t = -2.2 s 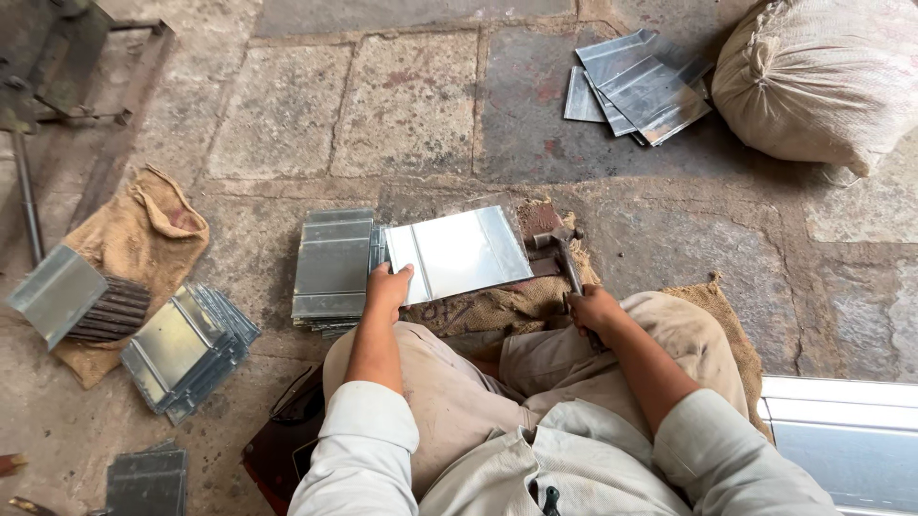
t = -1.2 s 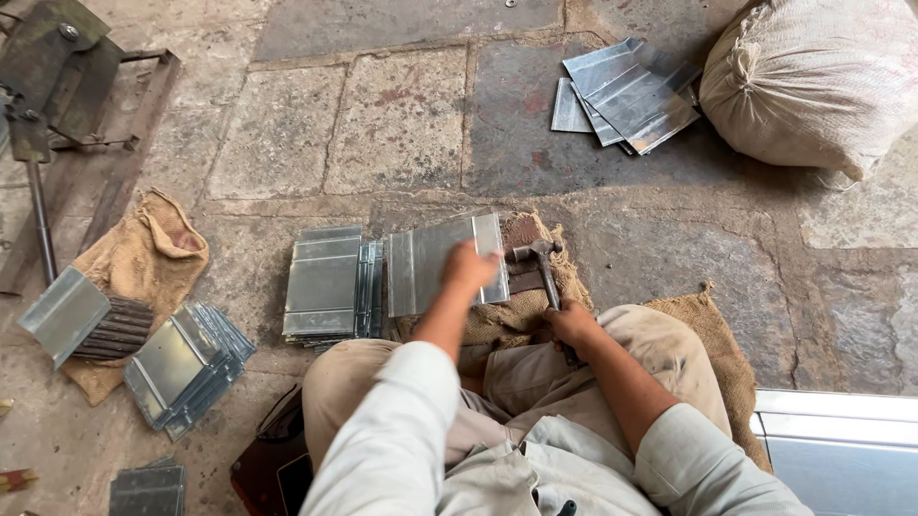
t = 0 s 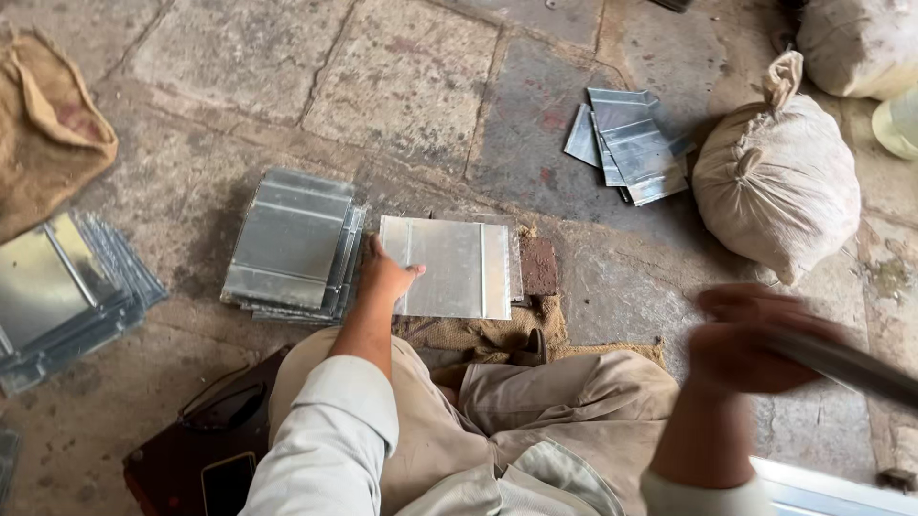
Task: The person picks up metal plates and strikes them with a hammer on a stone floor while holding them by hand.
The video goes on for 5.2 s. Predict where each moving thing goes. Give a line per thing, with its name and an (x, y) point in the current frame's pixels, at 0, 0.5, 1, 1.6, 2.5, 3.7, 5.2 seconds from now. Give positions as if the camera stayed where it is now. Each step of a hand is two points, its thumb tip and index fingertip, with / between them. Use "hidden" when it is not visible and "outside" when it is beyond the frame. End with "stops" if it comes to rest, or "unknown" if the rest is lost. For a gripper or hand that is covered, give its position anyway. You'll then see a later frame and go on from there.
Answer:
metal hammer: (846, 367) (521, 247) (808, 276) (812, 194) (809, 313) (597, 186) (723, 170)
left hand: (424, 269)/(368, 234) (428, 269)/(371, 233) (430, 267)/(376, 232) (432, 266)/(377, 231) (428, 266)/(374, 231) (421, 261)/(372, 228) (415, 252)/(373, 224)
right hand: (738, 302)/(732, 296) (537, 286)/(539, 283) (653, 267)/(633, 256) (701, 240)/(674, 232) (653, 284)/(641, 263) (598, 252)/(591, 265) (720, 255)/(691, 258)

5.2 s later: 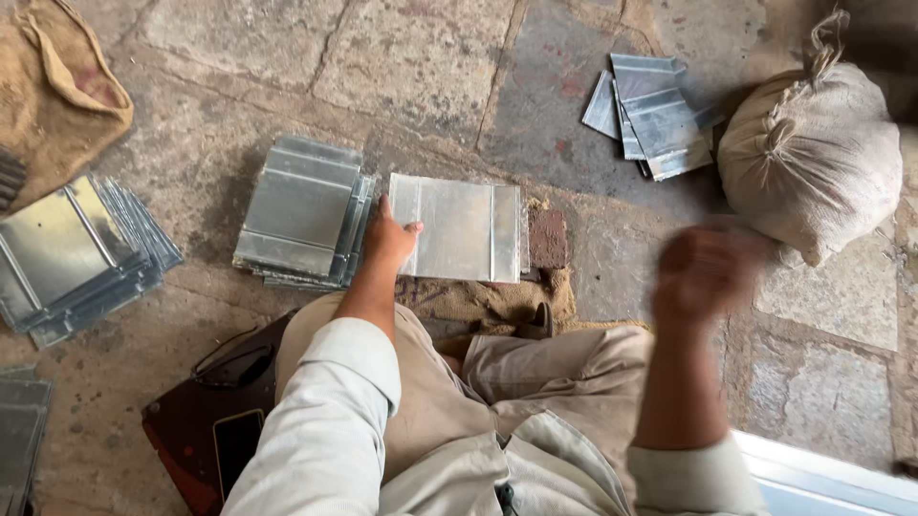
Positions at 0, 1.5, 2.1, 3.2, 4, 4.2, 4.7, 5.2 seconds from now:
ribbed silver metal plate: (453, 228) (456, 219) (451, 217) (445, 212) stops
metal hammer: (746, 158) (767, 145) (568, 222) (828, 347) (761, 365) (515, 273) (739, 327) (539, 284)
left hand: (419, 225)/(379, 193) (413, 214)/(383, 197) (408, 210)/(382, 194) (403, 207)/(376, 196) (394, 209)/(370, 198) stops
right hand: (733, 245)/(703, 247) (715, 249)/(708, 242) (571, 274)/(579, 287) (666, 295)/(664, 283) (618, 305)/(631, 291) (540, 320)/(547, 322) (620, 305)/(619, 297) (541, 332)/(553, 333)

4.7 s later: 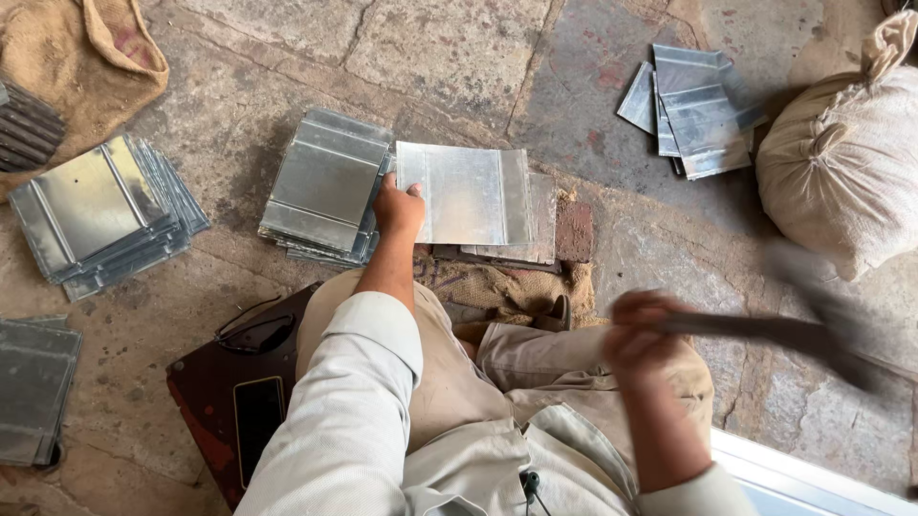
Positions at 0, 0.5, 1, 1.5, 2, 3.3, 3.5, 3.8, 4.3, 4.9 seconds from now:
ribbed silver metal plate: (462, 195) (464, 197) (471, 209) (467, 212) (460, 216) (471, 212) (469, 234) (478, 244) stops
metal hammer: (767, 330) (560, 273) (710, 200) (545, 200) (560, 214) (574, 270) (593, 251) (859, 298) (585, 204) (551, 231)
left hand: (416, 187)/(397, 175) (418, 188)/(400, 174) (422, 194)/(400, 180) (418, 195)/(397, 184) (420, 192)/(392, 184) (440, 226)/(391, 181) (434, 244)/(400, 182) (452, 251)/(413, 188) stops
right hand: (644, 299)/(644, 291) (558, 320)/(570, 322) (654, 270)/(647, 271) (552, 247)/(561, 250) (561, 253)/(566, 263) (557, 292)/(561, 291) (579, 296)/(583, 291) (783, 272)/(797, 259) (587, 255)/(589, 257) (560, 271)/(564, 267)

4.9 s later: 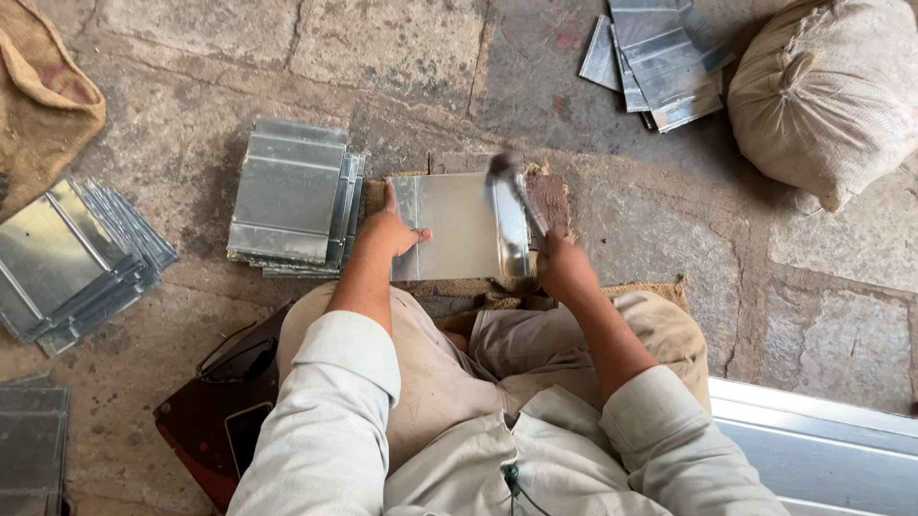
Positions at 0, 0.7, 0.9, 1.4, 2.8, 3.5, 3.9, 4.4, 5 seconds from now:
metal hammer: (526, 205) (591, 194) (566, 160) (562, 197) (646, 234) (815, 262) (651, 107) (513, 217) (582, 226)
right hand: (541, 246)/(544, 241) (584, 228)/(584, 220) (570, 215)/(574, 225) (556, 232)/(553, 238) (592, 253)/(582, 257) (737, 245)/(698, 211) (650, 158)/(620, 174) (527, 226)/(527, 243) (557, 235)/(546, 230)

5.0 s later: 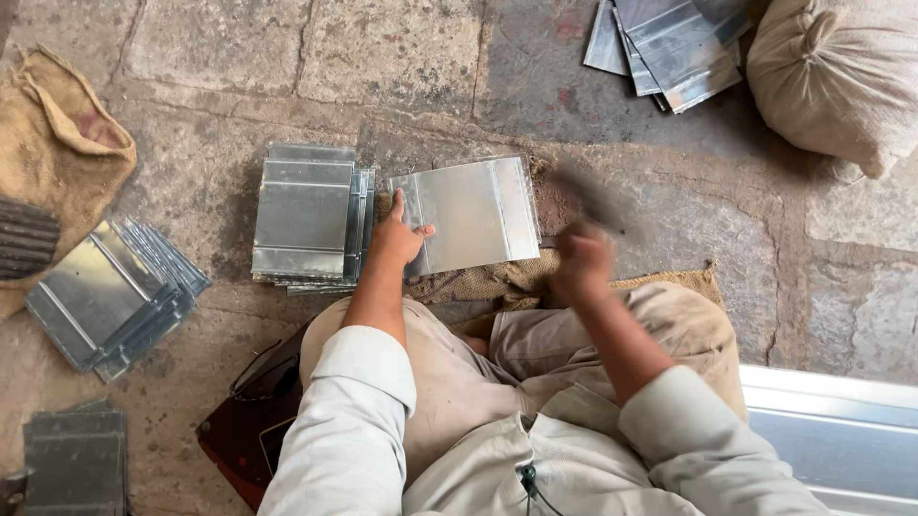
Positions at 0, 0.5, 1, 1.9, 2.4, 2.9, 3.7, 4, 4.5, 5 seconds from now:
metal hammer: (588, 215) (823, 205) (604, 122) (815, 176) (574, 161) (534, 229) (544, 220) (820, 193) (580, 164) (549, 229)
right hand: (562, 227)/(553, 223) (833, 237)/(776, 199) (616, 176)/(600, 200) (772, 223)/(729, 195) (591, 196)/(590, 221) (551, 253)/(552, 266) (556, 248)/(565, 257) (788, 206)/(748, 204) (594, 219)/(596, 225) (569, 254)/(564, 262)

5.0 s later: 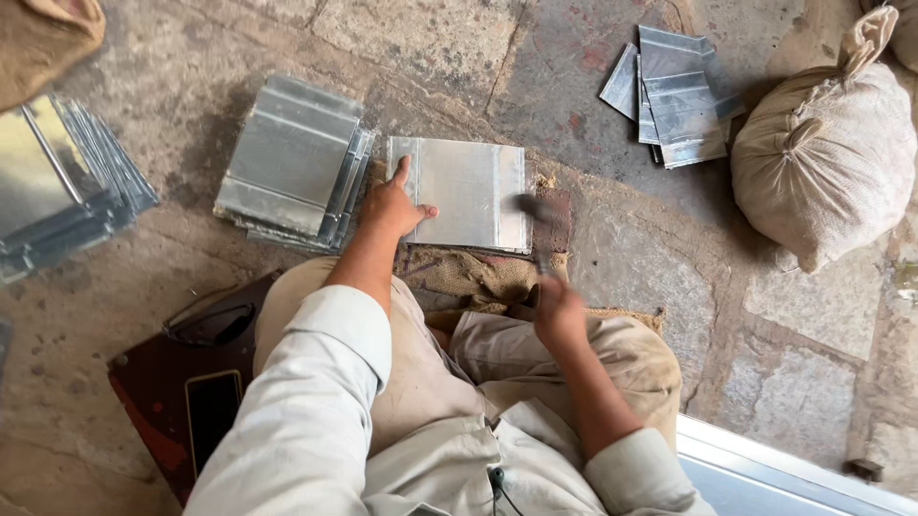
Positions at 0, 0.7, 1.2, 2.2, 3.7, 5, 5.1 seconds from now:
ribbed silver metal plate: (456, 193) (455, 188) (458, 185) (454, 182) (457, 199) (439, 181) (454, 182)
metal hammer: (544, 244) (538, 246) (821, 322) (525, 245) (725, 197) (562, 246) (565, 244)
left hand: (438, 213)/(402, 153) (434, 209)/(402, 152) (431, 208)/(400, 149) (433, 210)/(397, 150) (429, 225)/(409, 164) (388, 168)/(386, 167) (393, 169)/(390, 166)
right hand: (557, 271)/(549, 278) (553, 272)/(549, 280) (705, 316)/(681, 292) (547, 283)/(546, 295) (669, 250)/(641, 239) (550, 261)/(553, 279) (550, 261)/(552, 280)

